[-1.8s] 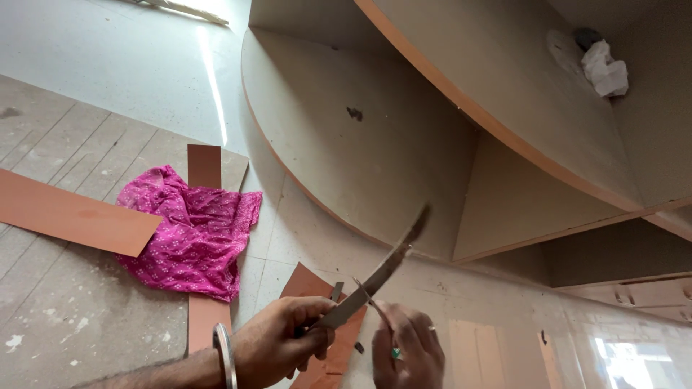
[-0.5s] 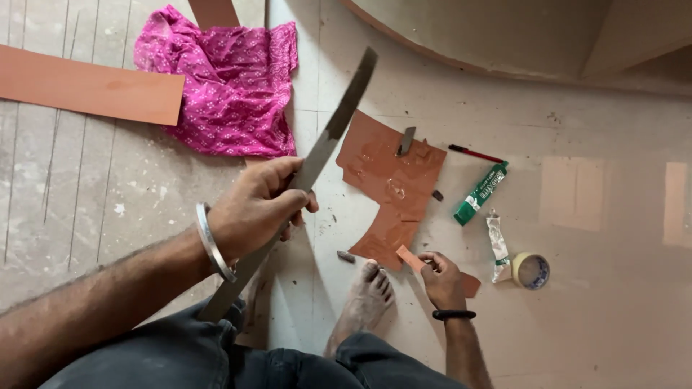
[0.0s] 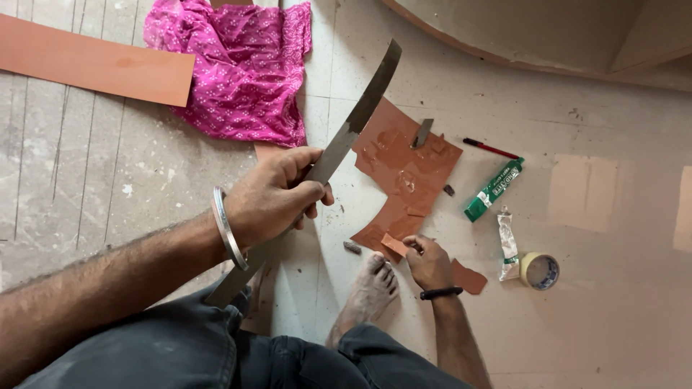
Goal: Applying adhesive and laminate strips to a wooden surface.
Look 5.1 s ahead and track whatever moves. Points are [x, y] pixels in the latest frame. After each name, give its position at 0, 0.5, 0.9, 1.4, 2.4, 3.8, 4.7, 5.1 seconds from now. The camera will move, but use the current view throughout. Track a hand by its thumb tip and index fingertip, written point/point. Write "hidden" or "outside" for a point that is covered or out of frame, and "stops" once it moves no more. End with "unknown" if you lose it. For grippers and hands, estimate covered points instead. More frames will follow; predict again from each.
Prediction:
long narrow laminate strip with grey back: [322, 171] [331, 180] [333, 180] [350, 192] [332, 170] [333, 173] [339, 181] [359, 204]
small orange laminate glue spreader: [396, 245] [383, 244] [411, 247] [427, 168] [395, 239] [383, 238] [389, 226] [414, 191]
left hand: [322, 189]/[341, 166] [328, 192]/[343, 177] [331, 197]/[344, 174] [348, 210]/[352, 214] [336, 179]/[344, 184] [337, 180]/[346, 183] [341, 190]/[352, 180] [351, 226]/[363, 198]
right hand: [411, 249]/[407, 240] [400, 246]/[395, 238] [419, 252]/[417, 239] [433, 195]/[437, 174] [408, 242]/[405, 238] [396, 240]/[393, 236] [399, 229]/[396, 220] [422, 212]/[426, 197]

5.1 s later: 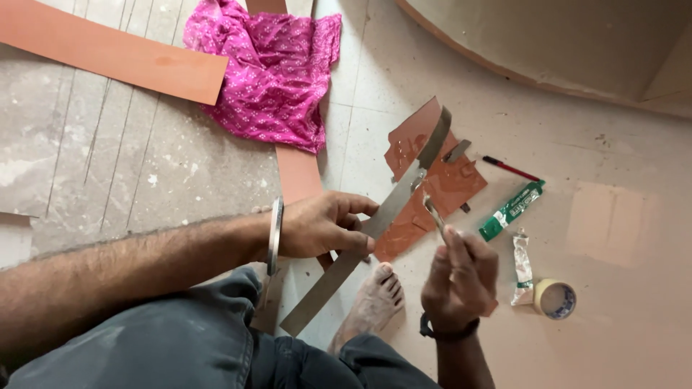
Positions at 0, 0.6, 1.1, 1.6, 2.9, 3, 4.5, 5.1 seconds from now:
long narrow laminate strip with grey back: [378, 221] [386, 196] [378, 201] [380, 200] [349, 186] [348, 186] [349, 179] [340, 177]
small orange laminate glue spreader: [437, 218] [429, 236] [409, 223] [398, 221] [431, 186] [426, 172] [374, 167] [360, 191]
left hand: [368, 243]/[384, 215] [367, 231]/[382, 208] [366, 226]/[380, 202] [370, 225]/[384, 201] [332, 214]/[337, 215] [330, 214]/[337, 211] [336, 203]/[343, 203] [333, 197]/[341, 200]
right hand: [443, 241]/[449, 226] [438, 250]/[439, 239] [423, 218]/[424, 216] [413, 216]/[414, 215] [429, 197]/[433, 194] [431, 181]/[436, 178] [377, 175]/[374, 161] [372, 195]/[370, 178]

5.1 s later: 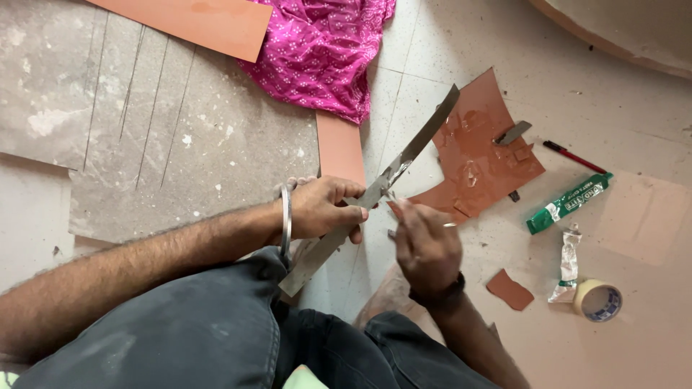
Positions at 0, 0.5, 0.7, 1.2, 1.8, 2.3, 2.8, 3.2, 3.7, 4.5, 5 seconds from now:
long narrow laminate strip with grey back: [376, 190] [378, 191] [381, 190] [378, 196] [385, 193] [390, 191] [388, 183] [385, 177] [420, 161] [407, 155] [404, 155]
small orange laminate glue spreader: [397, 209] [407, 186] [420, 172] [400, 180] [420, 176] [409, 185] [400, 207] [637, 234] [488, 187] [424, 167] [410, 182]
left hand: [366, 212]/[374, 215] [369, 214]/[375, 216] [367, 217]/[370, 221] [359, 231]/[383, 217] [367, 225]/[366, 232] [372, 219]/[375, 224] [349, 233]/[378, 207] [355, 225]/[367, 208] [380, 215]/[375, 231] [373, 208]/[374, 222] [367, 204]/[368, 219]
right hand: [409, 214]/[411, 196] [413, 197]/[409, 176] [429, 186]/[425, 169] [406, 199]/[409, 178] [424, 183]/[422, 167] [404, 201]/[412, 180] [421, 222]/[418, 202] [551, 258]/[559, 235] [482, 215]/[490, 197] [433, 183]/[435, 164] [409, 192]/[417, 176]

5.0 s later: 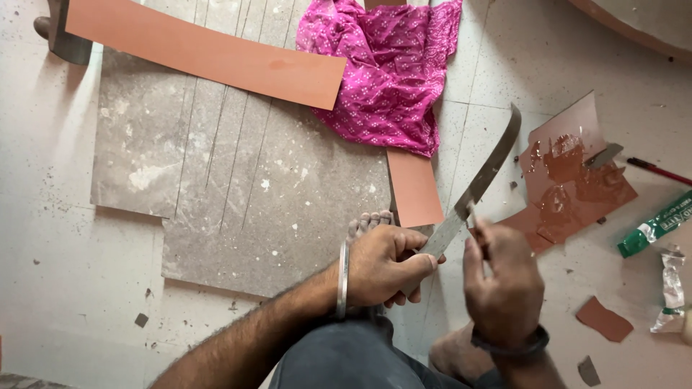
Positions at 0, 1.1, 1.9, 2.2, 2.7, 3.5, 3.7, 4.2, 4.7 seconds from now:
long narrow laminate strip with grey back: [467, 203] [473, 197] [458, 191] [476, 188] [479, 184] [476, 167] [479, 173] [479, 167] [478, 167]
small orange laminate glue spreader: [477, 229] [467, 232] [478, 248] [488, 214] [466, 223] [446, 224] [449, 245] stops
left hand: [432, 260]/[435, 272] [428, 276]/[426, 278] [417, 271]/[423, 242] [418, 267]/[428, 248] [420, 270]/[434, 251] [421, 267]/[433, 264] [419, 266]/[430, 265] [419, 265]/[428, 265] [425, 269]/[418, 278]
right hand: [476, 240]/[484, 222] [468, 250]/[475, 230] [481, 262]/[484, 243] [498, 230]/[499, 208] [470, 246]/[474, 223] [466, 251]/[462, 221] [456, 264]/[449, 240] [449, 282]/[451, 253] [467, 281]/[465, 252]

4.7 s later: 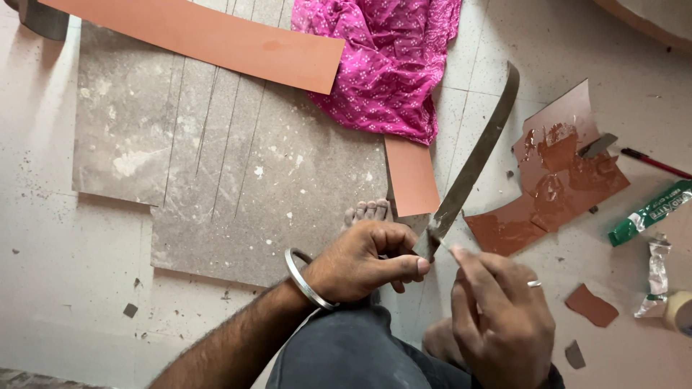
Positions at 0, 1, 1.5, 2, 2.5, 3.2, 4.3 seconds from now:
small orange laminate glue spreader: [446, 244] [455, 248] [456, 248] [454, 258] [469, 256] [480, 273] [464, 265]
left hand: [423, 264]/[415, 272] [423, 267]/[420, 274] [407, 272]/[439, 254] [403, 280]/[447, 261] [406, 281]/[444, 264] stops
right hand: [465, 275]/[464, 246] [472, 268]/[467, 244] [465, 272]/[471, 250] [461, 281]/[464, 262] [483, 290]/[483, 269] [483, 288]/[485, 263] [473, 277]/[467, 252]

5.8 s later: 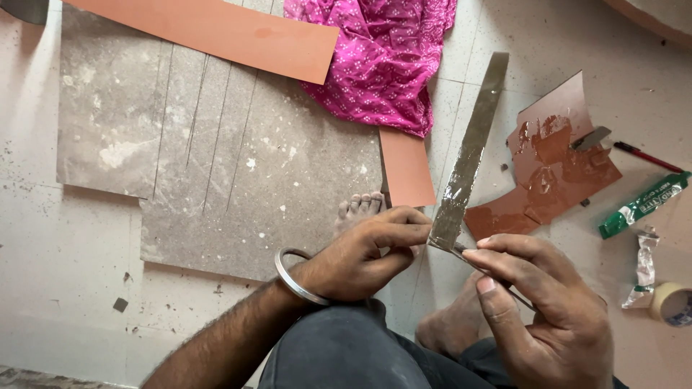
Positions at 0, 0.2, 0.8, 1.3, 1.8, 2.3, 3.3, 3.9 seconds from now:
long narrow laminate strip with grey back: [472, 149] [482, 152] [491, 153] [509, 162] [515, 171] [509, 167] [512, 168] [520, 167]
small orange laminate glue spreader: [467, 260] [467, 264] [468, 261] [468, 253] [463, 258] [460, 258] [454, 269] [464, 280]
left hand: [405, 255]/[443, 242] [415, 251]/[444, 239] [424, 249]/[442, 242] [418, 218]/[425, 210] [452, 191]/[462, 202] [465, 184]/[472, 199] [465, 191]/[484, 194] [469, 194]/[489, 195]
right hand: [485, 280]/[476, 254] [485, 286]/[476, 259] [492, 282]/[484, 258] [493, 273]/[483, 253] [486, 278]/[477, 255] [484, 278]/[475, 256] [462, 288]/[461, 268] [480, 296]/[475, 279]

